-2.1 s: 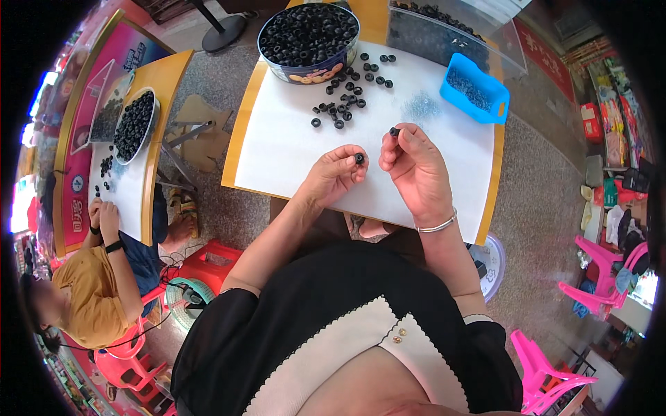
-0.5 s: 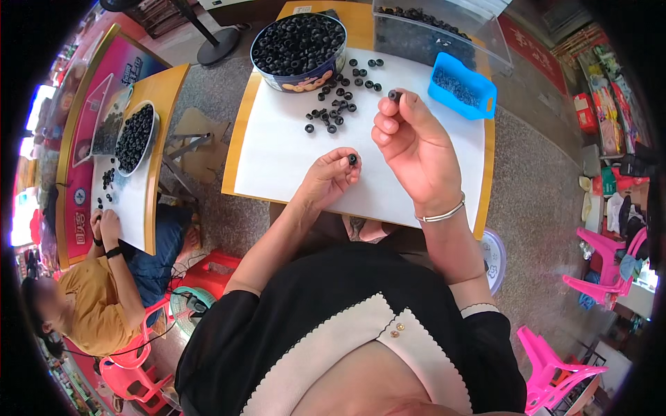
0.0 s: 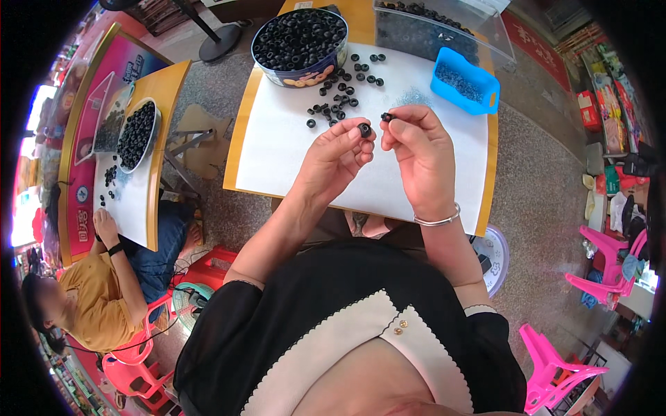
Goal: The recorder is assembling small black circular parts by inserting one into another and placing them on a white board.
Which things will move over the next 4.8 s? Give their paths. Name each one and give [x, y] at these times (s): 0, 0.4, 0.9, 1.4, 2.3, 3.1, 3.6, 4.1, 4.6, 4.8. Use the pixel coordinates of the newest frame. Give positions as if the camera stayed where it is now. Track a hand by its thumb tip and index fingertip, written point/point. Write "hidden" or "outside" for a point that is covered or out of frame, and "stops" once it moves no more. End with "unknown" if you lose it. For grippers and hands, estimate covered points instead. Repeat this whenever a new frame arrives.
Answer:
black plastic ring: [364, 130] [370, 133] [370, 142] [370, 149] [369, 177] [366, 153] [373, 156] [372, 158] [373, 173] [373, 172]
small black plastic insert: [386, 116] [383, 135] [375, 145] [375, 155] [372, 179] [389, 155] [383, 156] [376, 160] [377, 176] [377, 175]
left hand: [353, 128]/[364, 122] [360, 132]/[369, 126] [366, 146]/[371, 134] [365, 146]/[370, 142] [369, 176]/[372, 146] [359, 150]/[368, 146] [366, 155]/[373, 150] [370, 158]/[374, 152] [371, 172]/[369, 135] [373, 171]/[370, 135]
right hand: [397, 123]/[396, 113] [386, 143]/[386, 133] [383, 149]/[383, 142] [380, 160]/[378, 150] [375, 183]/[365, 167] [394, 157]/[392, 150] [391, 163]/[388, 154] [385, 166]/[382, 158] [379, 183]/[372, 166] [380, 181]/[372, 165]

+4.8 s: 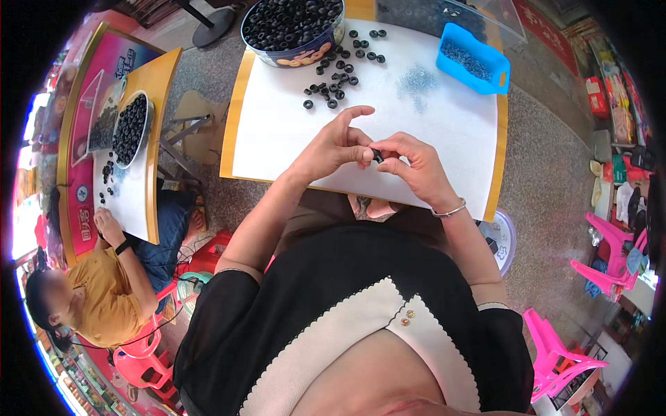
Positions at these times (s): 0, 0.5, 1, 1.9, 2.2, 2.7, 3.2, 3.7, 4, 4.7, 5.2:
black plastic ring: [376, 155] [380, 153] [381, 157] [381, 128] outside hidden hidden hidden hidden hidden hidden
small black plastic insert: [380, 158] [383, 154] [384, 158] [383, 128] outside hidden hidden hidden hidden hidden hidden
black plastic ring: hidden hidden hidden hidden hidden hidden hidden [369, 112] [389, 134] [392, 140] [381, 137]
left hand: [375, 154]/[372, 115] [376, 146]/[374, 123] [374, 152]/[383, 158] [369, 127]/[382, 134] [354, 121]/[368, 121] [347, 106]/[355, 105] [292, 31]/[292, 21] [357, 109]/[375, 103] [375, 133]/[385, 125] [387, 146]/[388, 133] [376, 143]/[382, 132]
right hand: [383, 165]/[375, 148] [383, 164]/[374, 146] [383, 166]/[373, 146] [390, 132]/[379, 117] outside [419, 69]/[412, 59] [398, 143]/[393, 137] [400, 140]/[399, 123] [391, 146]/[391, 124] [398, 150]/[398, 137] [392, 156]/[391, 148]

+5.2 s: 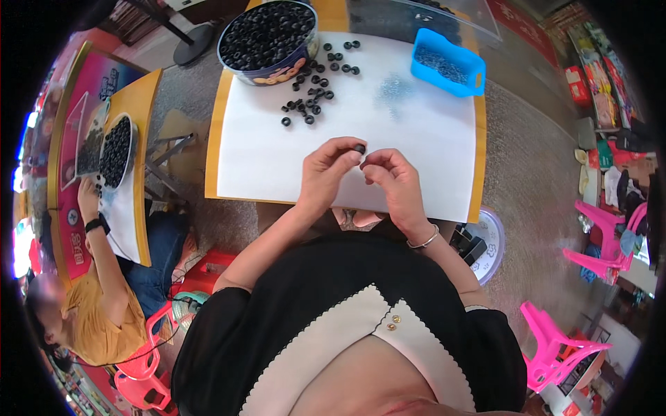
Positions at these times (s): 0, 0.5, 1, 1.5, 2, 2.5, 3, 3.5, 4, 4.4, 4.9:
black plastic ring: [359, 149] [351, 144] [349, 141] [350, 144] [351, 145] [332, 151] [335, 149] [331, 147] [271, 147] [265, 135] [290, 141]
small black plastic insert: hidden hidden hidden hidden hidden hidden hidden [333, 106] [357, 129] [352, 136] [344, 143]
left hand: [355, 155]/[360, 144] [346, 147]/[353, 138] [344, 146]/[351, 136] [345, 148]/[353, 138] [345, 148]/[355, 140] [326, 152]/[337, 148] [329, 151]/[340, 145] [325, 148]/[335, 142] [265, 151]/[274, 142] [260, 139]/[268, 130] [282, 146]/[292, 138]
right hand: [372, 167]/[370, 160] [406, 118]/[406, 112] [397, 138]/[399, 134] [359, 149]/[357, 143] [359, 148]/[359, 140] [339, 108]/[339, 103] [305, 98]/[305, 96] [338, 109]/[328, 105] [364, 133]/[358, 125] [358, 141]/[352, 133] [350, 148]/[346, 139]

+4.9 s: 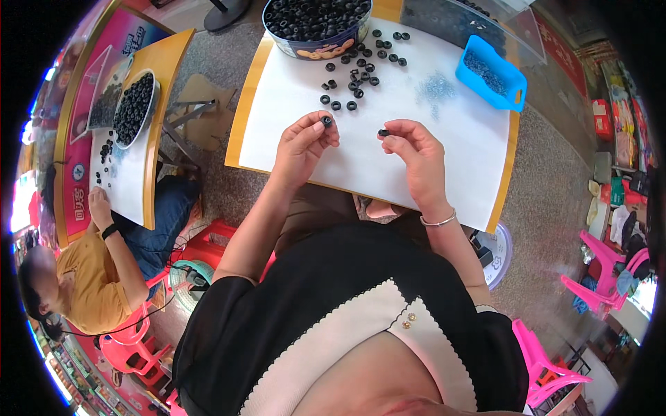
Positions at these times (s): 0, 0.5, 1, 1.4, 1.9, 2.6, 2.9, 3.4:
black plastic ring: [327, 121] [377, 137] [384, 144] [388, 146] [393, 148] [400, 157] [399, 165] hidden
small black plastic insert: [383, 132] [387, 140] [390, 148] [397, 147] [397, 151] [402, 158] [401, 166] hidden
left hand: [318, 124]/[329, 118] [368, 135]/[377, 133] [380, 141]/[384, 141] [385, 143]/[389, 142] [392, 150]/[394, 142] [395, 158]/[395, 126] [396, 159]/[393, 128] [395, 179]/[397, 155]
right hand: [389, 138]/[386, 128] [396, 145]/[392, 135] [400, 154]/[396, 145] [404, 151]/[403, 145] [405, 157]/[404, 150] [402, 167]/[395, 148] [399, 176]/[396, 153] [388, 197]/[390, 171]

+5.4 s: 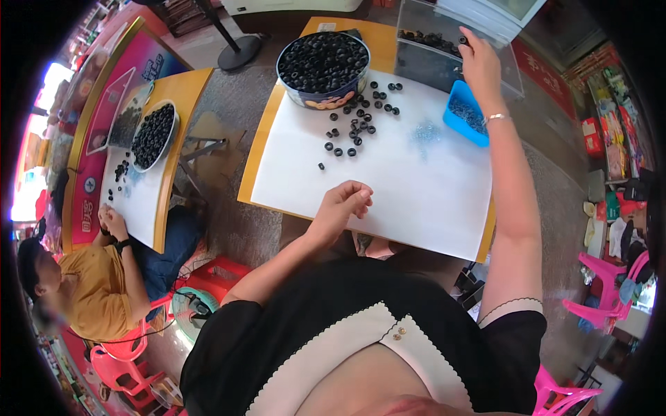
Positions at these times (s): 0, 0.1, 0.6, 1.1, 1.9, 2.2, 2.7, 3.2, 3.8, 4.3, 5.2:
black plastic ring: [329, 146] [329, 146] [329, 146] [335, 141] [388, 193] [391, 180] [386, 180] [386, 179] [388, 180] [392, 187] [349, 225]
left hand: [366, 190]/[370, 193] [349, 186]/[353, 188] [318, 147]/[316, 143] [332, 139]/[336, 137] [382, 189]/[388, 189] [385, 178]/[393, 176] [381, 177]/[390, 175] [381, 176]/[390, 174] [382, 178]/[390, 176] [388, 187]/[395, 185] [345, 220]/[357, 223]
right hand: [459, 50]/[458, 36] [453, 47]/[453, 34] [390, 187]/[388, 181] [388, 189]/[386, 185] [396, 198]/[396, 188] [428, 166]/[431, 159] [432, 167]/[432, 161] [432, 171]/[433, 166] [400, 185]/[399, 182] [393, 191]/[396, 182] [327, 175]/[328, 167]

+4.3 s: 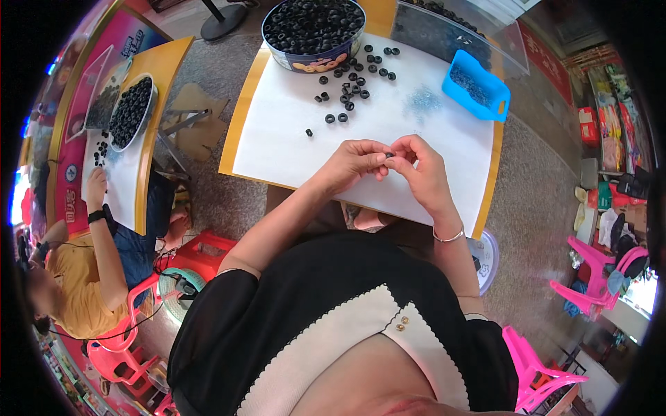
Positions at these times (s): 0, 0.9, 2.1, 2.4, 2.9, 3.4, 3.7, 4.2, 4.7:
black plastic ring: [389, 156] [345, 196] [368, 153] [375, 154] [376, 146] [376, 145] [377, 146] [379, 146] [382, 141]
small black plastic insert: [309, 132] [309, 132] [406, 156] [401, 154] [402, 145] [413, 132] [422, 127] [427, 124] [394, 149]
left hand: [384, 156]/[392, 154] [337, 191]/[351, 194] [360, 148]/[373, 148] [368, 148]/[379, 148] [367, 143]/[380, 143] [367, 142]/[381, 141] [370, 142]/[381, 140] stops
right hand: [390, 161]/[393, 151] [318, 140]/[319, 132] [409, 162]/[405, 146] [403, 163]/[403, 149] [405, 154]/[409, 144] [411, 141]/[418, 131] [419, 135]/[426, 126] [427, 133]/[431, 122] [400, 152]/[398, 145]

